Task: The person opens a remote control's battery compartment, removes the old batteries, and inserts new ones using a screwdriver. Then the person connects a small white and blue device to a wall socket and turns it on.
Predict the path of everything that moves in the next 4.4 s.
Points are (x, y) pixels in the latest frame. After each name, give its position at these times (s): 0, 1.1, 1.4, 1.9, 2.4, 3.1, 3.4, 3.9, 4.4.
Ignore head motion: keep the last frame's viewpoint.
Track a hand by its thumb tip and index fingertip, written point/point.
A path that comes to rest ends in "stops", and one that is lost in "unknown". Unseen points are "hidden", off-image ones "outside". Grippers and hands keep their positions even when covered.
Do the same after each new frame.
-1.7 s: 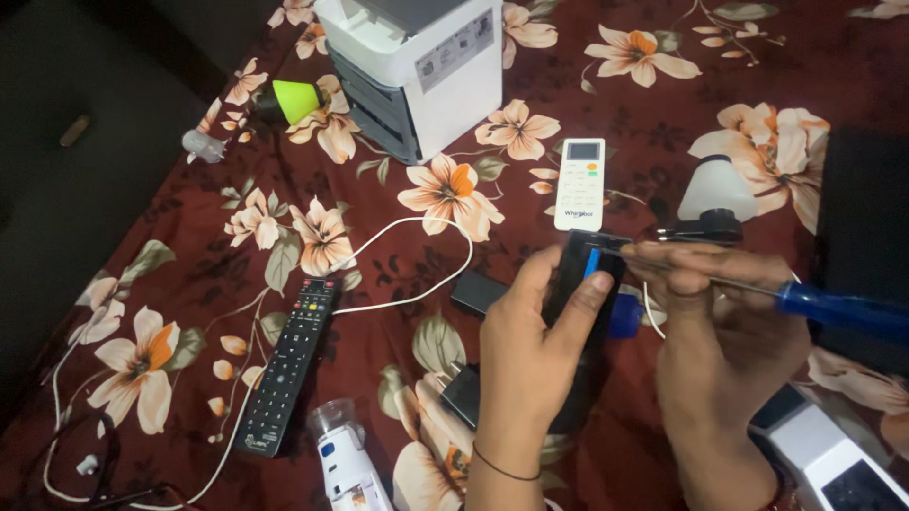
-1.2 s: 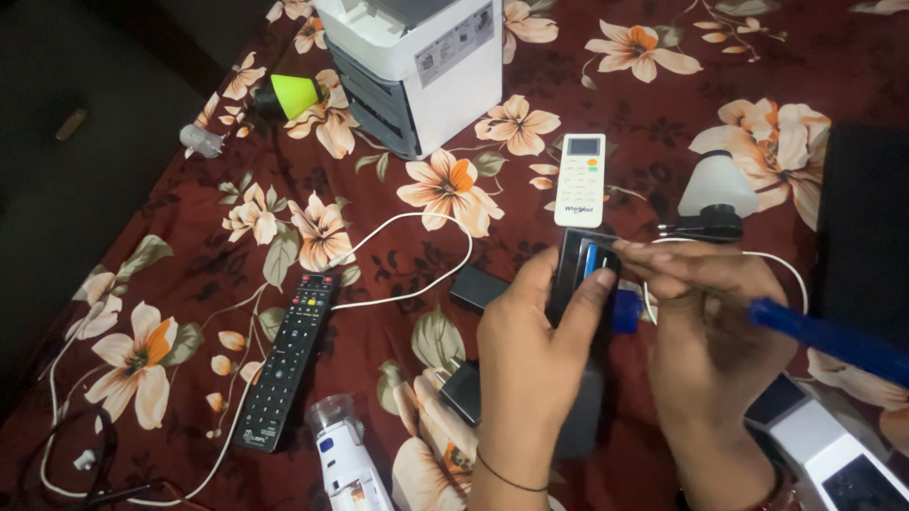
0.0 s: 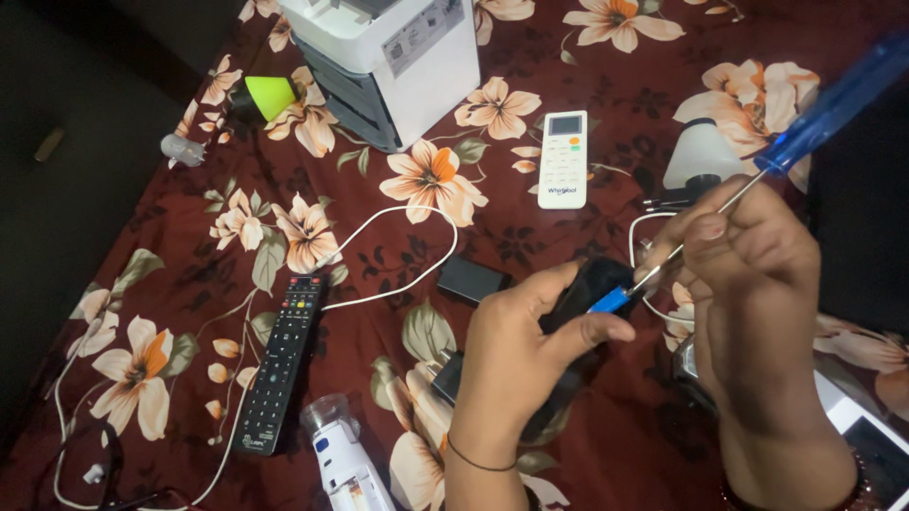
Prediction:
black Sony remote control: (565, 348) (509, 337) (478, 324) (206, 370) (216, 390) (333, 305) (291, 302) stops
black remote with white back label: (280, 365) (280, 365) (280, 365) (280, 365) (280, 365) (248, 313) (268, 311) (302, 280) (272, 282)
blue-handled screwdriver: (770, 163) (453, 277) (453, 277) (453, 277) (453, 277) (453, 277) (453, 277) (453, 277) (503, 266)
blue AAA battery: (609, 302) (533, 248) (553, 248) (509, 254) (500, 283) (485, 328) stops
blue AAA battery: hidden hidden hidden hidden hidden hidden (374, 331) (395, 312) (381, 292)
left hand: (628, 326)/(603, 286) (535, 256)/(538, 231) (472, 237)/(484, 219) (165, 302)/(175, 289) (243, 308)/(244, 295) (298, 322)/(253, 299) (291, 292)/(316, 260) (370, 288)/(347, 251) (352, 279)/(339, 255)
right hand: (703, 208)/(689, 238) (561, 263)/(544, 213) (573, 245)/(591, 218) (531, 253)/(536, 238) (455, 279)/(456, 260) (426, 304)/(435, 231) (450, 290)/(437, 262) (431, 305)/(403, 311) (531, 266)/(532, 258)

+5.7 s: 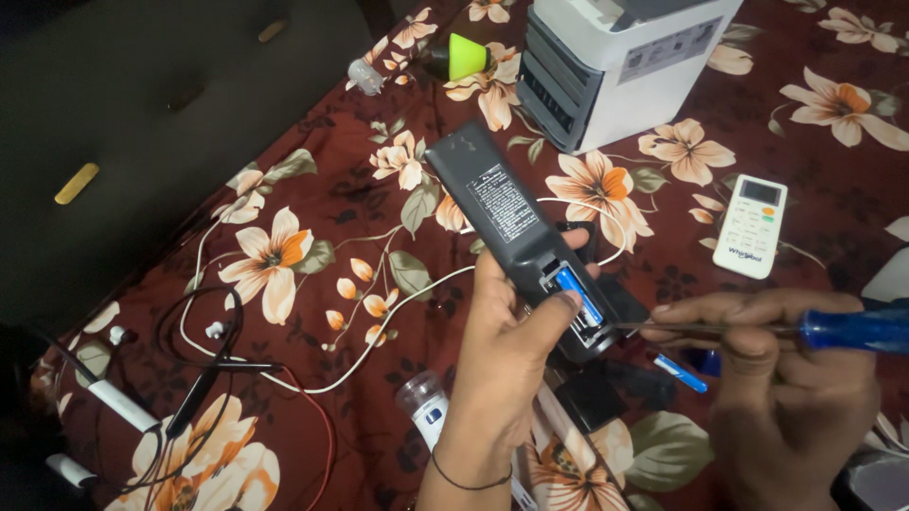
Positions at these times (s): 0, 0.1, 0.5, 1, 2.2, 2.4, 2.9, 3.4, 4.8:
black Sony remote control: (579, 270) (579, 270) (579, 270) (579, 270) (579, 270) (579, 270) (579, 270) (563, 295) (524, 238)
black remote with white back label: (518, 238) (519, 241) (497, 252) (530, 267) (428, 263) (424, 288) stops
blue-handled screwdriver: (807, 329) (806, 329) (772, 368) (738, 399) (590, 328) stops
blue AAA battery: (680, 373) (680, 373) (680, 373) (680, 373) (680, 373) (680, 373) (674, 354) (668, 337) (645, 365)
blue AAA battery: (578, 297) (579, 297) (556, 284) (576, 272) (476, 300) (555, 278) (617, 322) (648, 302) (622, 309)
left hand: (574, 301)/(550, 231) (574, 301)/(548, 231) (547, 285)/(523, 237) (562, 281)/(559, 251) (475, 303)/(471, 281) (539, 294)/(530, 286) (615, 340)/(601, 327) (583, 343)/(526, 307) (543, 267)/(563, 229)
right hand: (741, 311)/(753, 305) (736, 312)/(748, 307) (673, 333)/(711, 336) (672, 341)/(696, 345) (707, 309)/(691, 290) (674, 352)/(681, 335) (637, 327)/(609, 323) (679, 288)/(646, 293) (634, 315)/(616, 296)

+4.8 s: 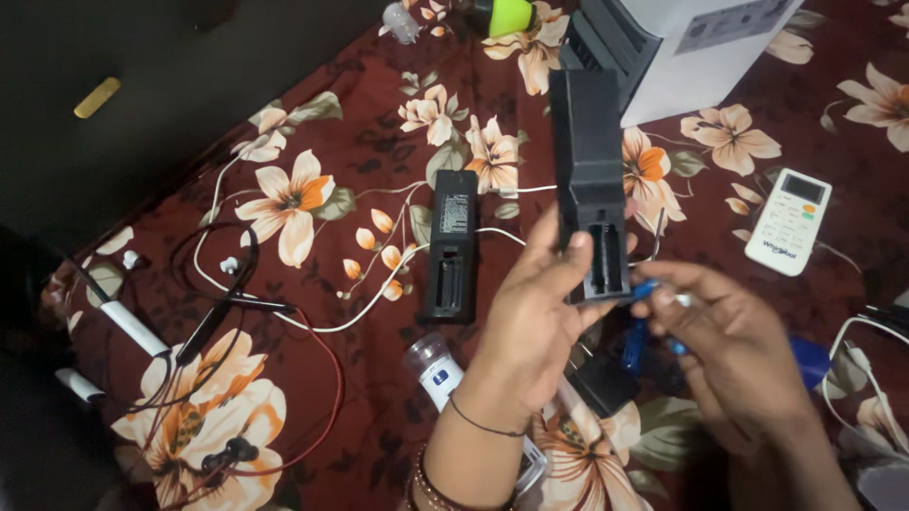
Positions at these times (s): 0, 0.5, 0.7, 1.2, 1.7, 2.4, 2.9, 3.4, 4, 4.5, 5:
black Sony remote control: (591, 187) (648, 220) (654, 223) (656, 217) (655, 221) (591, 218) (587, 213) (586, 208) (601, 199) (590, 201) (596, 204)
blue AAA battery: (677, 345) (704, 335) (717, 331) (729, 313) (718, 327) (694, 322) (712, 273) (657, 264) (672, 272) (672, 267) (636, 271)
blue AAA battery: (646, 290) (678, 283) (689, 284) (654, 288) (633, 295) (595, 273) (591, 264) (599, 269) (610, 270) stops
left hand: (580, 234)/(603, 198) (606, 257)/(634, 227) (613, 263)/(640, 237) (615, 259)/(643, 233) (608, 255)/(642, 240) (602, 267)/(595, 224) (602, 258)/(598, 234) (579, 243)/(592, 216) (590, 241)/(604, 204) (595, 249)/(597, 213) (599, 255)/(593, 216)
right hand: (659, 297)/(641, 277) (713, 270)/(697, 248) (725, 261)/(702, 243) (677, 279)/(687, 261) (636, 286)/(650, 268) (704, 292)/(692, 236) (733, 259)/(720, 243) (685, 285)/(685, 260) (674, 286)/(668, 257) (680, 286)/(690, 248) (640, 308)/(649, 284)

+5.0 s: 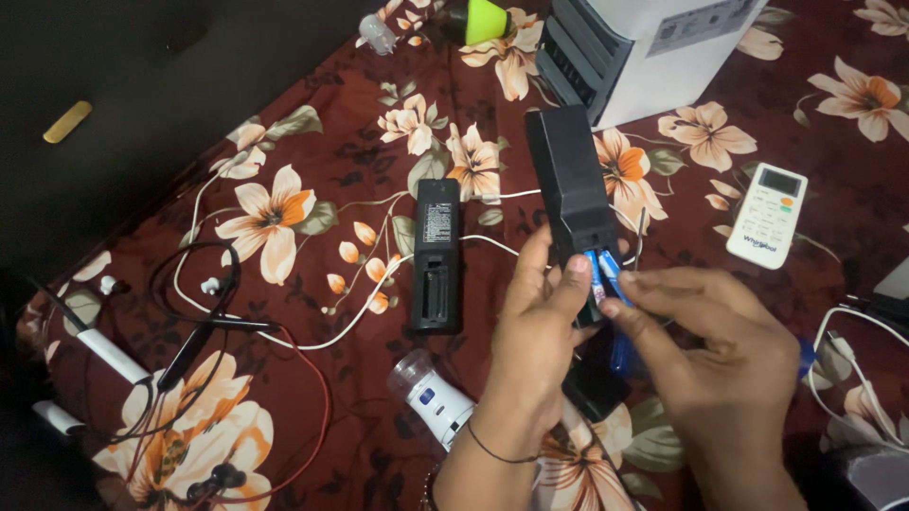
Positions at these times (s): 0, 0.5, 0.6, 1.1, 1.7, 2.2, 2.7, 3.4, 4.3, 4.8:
black Sony remote control: (575, 210) (630, 202) (613, 190) (523, 210) (566, 226) (562, 216) (580, 212) (588, 220) (732, 210) (762, 195)
blue AAA battery: (615, 277) (634, 285) (618, 278) (542, 261) (572, 275) (584, 278) hidden hidden hidden hidden
blue AAA battery: (594, 277) (620, 288) (604, 283) (525, 265) (555, 279) (571, 282) hidden hidden hidden hidden
wide black battery cover: (646, 309) (646, 309) (646, 309) (646, 309) (642, 303) (653, 276) (606, 279) (599, 280) hidden hidden
left hand: (580, 260)/(574, 221) (618, 277)/(620, 233) (595, 266)/(601, 226) (525, 247)/(525, 214) (546, 248)/(554, 227) (552, 253)/(560, 224) (544, 248)/(571, 225) (588, 263)/(583, 235) (603, 267)/(624, 245) (603, 267)/(631, 250)
right hand: (623, 314)/(630, 289) (632, 311)/(646, 294) (622, 300)/(641, 282) (688, 329)/(673, 312) (634, 342)/(644, 272) (634, 318)/(662, 236) (584, 325)/(623, 244) (584, 337)/(605, 244) (675, 277)/(644, 259) (677, 276)/(648, 257)

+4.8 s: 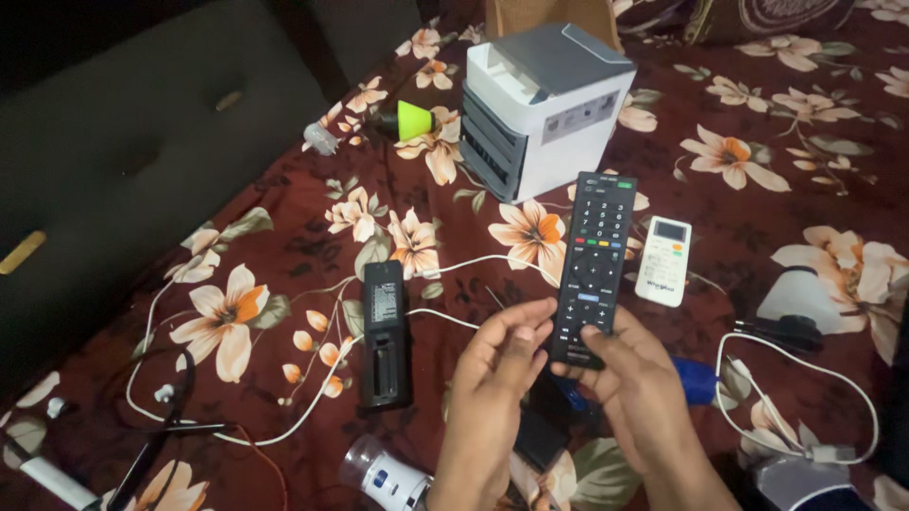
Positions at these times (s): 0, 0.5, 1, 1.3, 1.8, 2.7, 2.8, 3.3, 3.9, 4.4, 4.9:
black remote with white back label: (385, 334) (385, 334) (385, 334) (385, 334) (394, 323) (433, 272) (473, 287) (473, 308) (485, 300) (460, 296) (478, 295)
narrow black battery cover: (571, 415) (571, 415) (571, 415) (571, 415) (571, 415) (571, 415) (572, 408) (550, 388) (499, 342) (481, 341) (553, 360)
left hand: (525, 328)/(549, 310) (520, 327)/(541, 310) (523, 336)/(536, 307) (524, 336)/(528, 305) (394, 334)/(361, 310) (426, 314)/(435, 278) (459, 327)/(472, 286) (477, 314)/(505, 299) (458, 305)/(535, 296) (435, 308)/(502, 285) (456, 305)/(517, 287)
right hand: (593, 326)/(569, 312) (590, 325)/(570, 301) (593, 319)/(569, 305) (608, 320)/(615, 274) (584, 343)/(585, 292) (622, 371)/(609, 361) (585, 399)/(565, 377) (582, 389)/(571, 364) (557, 359)/(569, 347) (527, 379)/(531, 354) (601, 351)/(578, 346)

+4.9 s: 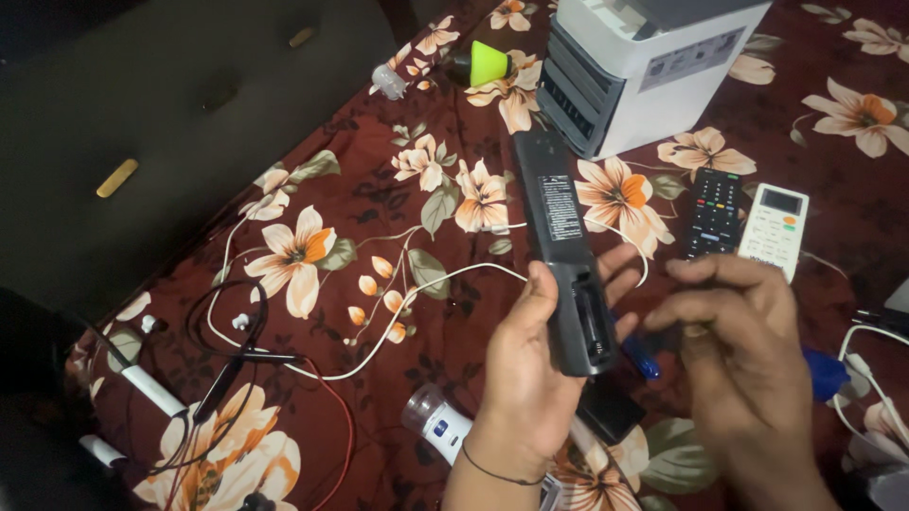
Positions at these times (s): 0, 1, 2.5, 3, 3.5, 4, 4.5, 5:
black remote with white back label: (564, 253) (572, 249) (572, 248) (569, 262) (554, 265) (558, 274) (697, 236) (635, 234)
narrow black battery cover: (668, 329) (622, 323) (604, 302) (581, 324) hidden hidden hidden hidden
left hand: (531, 263)/(598, 248) (551, 268)/(600, 248) (553, 267)/(591, 241) (540, 272)/(591, 261) (528, 272)/(581, 257) (546, 270)/(574, 255) (519, 276)/(526, 249) (505, 276)/(501, 242)
right hand: (688, 326)/(661, 318) (628, 342)/(638, 276) (615, 335)/(619, 280) (591, 343)/(588, 294) (580, 361)/(571, 287) (575, 365)/(587, 281) (709, 289)/(681, 279) (638, 313)/(674, 262)

